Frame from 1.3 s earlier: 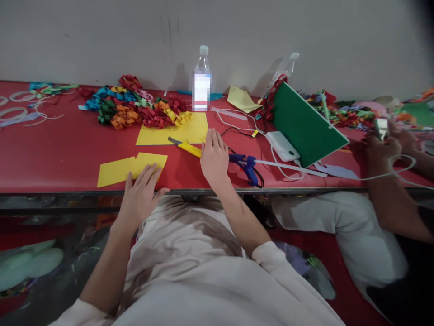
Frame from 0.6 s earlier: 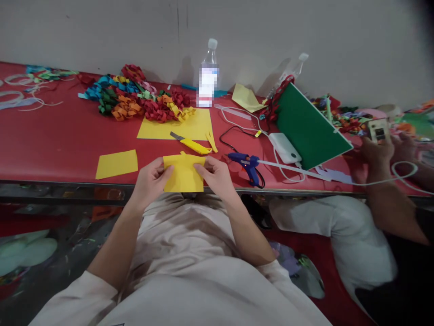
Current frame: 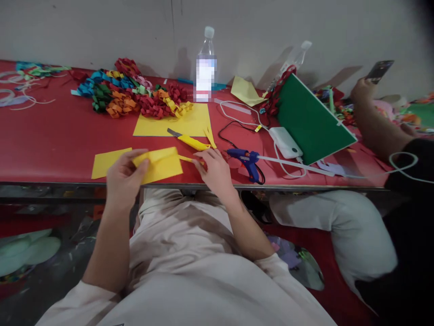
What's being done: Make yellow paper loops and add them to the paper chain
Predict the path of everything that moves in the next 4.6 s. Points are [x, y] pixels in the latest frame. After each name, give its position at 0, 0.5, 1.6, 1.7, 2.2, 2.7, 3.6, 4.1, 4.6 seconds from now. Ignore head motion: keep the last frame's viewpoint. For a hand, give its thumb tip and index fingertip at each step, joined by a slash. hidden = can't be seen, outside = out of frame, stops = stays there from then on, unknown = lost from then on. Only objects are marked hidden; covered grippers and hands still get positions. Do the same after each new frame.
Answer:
narrow folded yellow paper strip: [188, 159] [198, 130] [202, 136] stops
yellow paper piece: [159, 165] [151, 173] [187, 175] [187, 175] [188, 178] [192, 172] [190, 164] stops
left hand: [151, 160]/[148, 153] [143, 167]/[139, 162] [186, 167]/[182, 165] [187, 168]/[183, 165] [186, 168]/[184, 167] [188, 185]/[189, 164] [181, 163]/[173, 150] [183, 162]/[177, 159] [187, 164]/[182, 158]
right hand: [194, 160]/[193, 156] [200, 139]/[198, 138] [191, 166]/[189, 165] [191, 166]/[189, 165] [192, 165]/[188, 167] [196, 160]/[192, 161] [192, 168]/[190, 154] [196, 165]/[192, 157] [197, 168]/[190, 164]

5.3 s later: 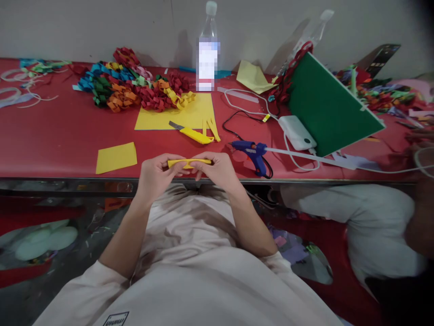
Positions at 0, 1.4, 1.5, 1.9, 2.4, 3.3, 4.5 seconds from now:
left hand: [186, 162]/[184, 160] [182, 161]/[185, 159] [182, 161]/[185, 159] [181, 158]/[183, 161] [186, 163]/[184, 157] [186, 160]/[184, 159] [180, 169]/[183, 165]
right hand: [190, 164]/[190, 164] [196, 161]/[195, 159] [198, 159]/[196, 162] [198, 163]/[191, 158] [201, 167]/[192, 162] [196, 163]/[193, 158] [199, 170]/[195, 169]

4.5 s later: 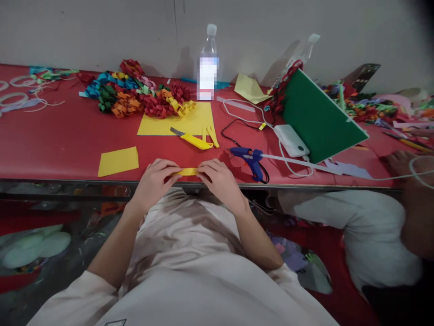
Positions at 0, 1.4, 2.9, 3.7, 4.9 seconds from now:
yellow paper piece: [189, 171] [190, 173] [190, 177] stops

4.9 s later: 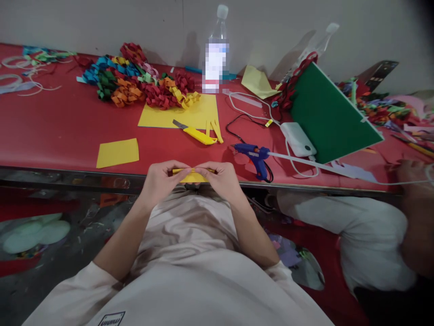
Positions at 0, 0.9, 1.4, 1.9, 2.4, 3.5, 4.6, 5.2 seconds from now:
yellow paper piece: [193, 175] [194, 168] [196, 168] [194, 171] [194, 173] [198, 161] [193, 157] [192, 156]
blue hot glue gun: [256, 155] [256, 155] [256, 155] [256, 155] [256, 155] [256, 155] [216, 161] [208, 165]
left hand: [190, 169]/[189, 169] [192, 171]/[189, 165] [194, 165]/[191, 165] [194, 174]/[192, 170] [187, 172]/[193, 173] [182, 170]/[189, 164] [182, 165]/[189, 158] [182, 164]/[188, 159]
right hand: [196, 169]/[192, 171] [201, 173]/[196, 162] [201, 168]/[198, 162] [202, 173]/[195, 170] [199, 173]/[195, 178] [217, 168]/[213, 159] [217, 170]/[223, 173] [207, 172]/[215, 174]

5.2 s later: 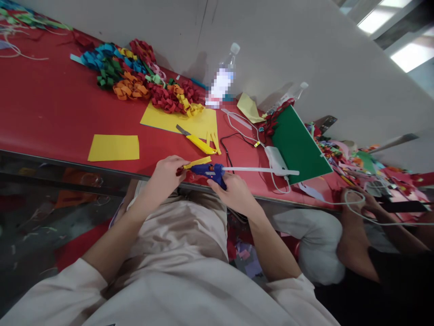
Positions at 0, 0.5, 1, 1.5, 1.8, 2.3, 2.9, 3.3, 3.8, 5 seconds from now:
yellow paper piece: [195, 163] [196, 163] [195, 165] [197, 164] [200, 167] [202, 167] [199, 166] [198, 166] [196, 164] [199, 180]
blue hot glue gun: [212, 173] [216, 171] [226, 168] [231, 168] [247, 170] [252, 170] stops
left hand: [185, 169]/[191, 165] [185, 169]/[192, 165] [184, 169]/[191, 166] [184, 169]/[190, 166] [185, 170]/[192, 168] [185, 169]/[192, 167] [186, 165]/[190, 164] [181, 169]/[185, 166] [182, 166]/[187, 163] [201, 182]/[196, 183]
right hand: [209, 180]/[214, 182] [214, 178]/[218, 182] [222, 175]/[227, 183] [227, 174]/[228, 180] [240, 174]/[239, 179] [243, 190]/[233, 190] [213, 166]/[208, 167] [219, 172]/[211, 168] [206, 168]/[198, 166] [198, 185]/[199, 188]

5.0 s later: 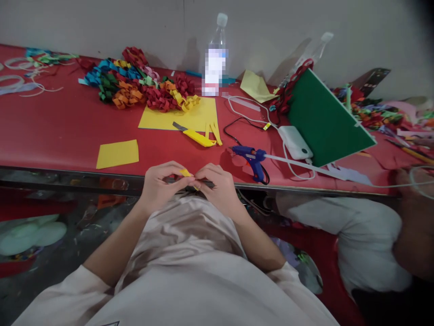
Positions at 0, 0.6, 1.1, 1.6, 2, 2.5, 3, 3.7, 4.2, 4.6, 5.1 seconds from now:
yellow paper piece: [189, 176] [188, 162] [191, 164] [190, 183] [178, 175] [208, 129] [211, 131] stops
yellow paper rectangle: [118, 154] [118, 154] [118, 154] [118, 154] [118, 154] [128, 173] [186, 176] [185, 165] [192, 154] [191, 165] [193, 161]
yellow paper rectangle: hidden hidden hidden hidden hidden hidden [183, 177] [165, 163] [137, 150] stops
left hand: [193, 177]/[189, 178] [169, 168]/[179, 163] [186, 181]/[191, 163] [175, 185]/[177, 184] [146, 172]/[152, 169] [124, 182]/[132, 171] [188, 165]/[184, 166] [169, 152]/[165, 156] [164, 143]/[161, 132] [182, 157]/[185, 156] [191, 153]/[184, 157]
right hand: [190, 180]/[193, 183] [204, 167]/[198, 166] [198, 178]/[195, 163] [206, 184]/[203, 182] [205, 178]/[205, 182] [206, 134]/[206, 134] [198, 163]/[199, 165] [201, 156]/[200, 158] [206, 156]/[211, 156] [206, 162]/[196, 157] [203, 154]/[199, 150]

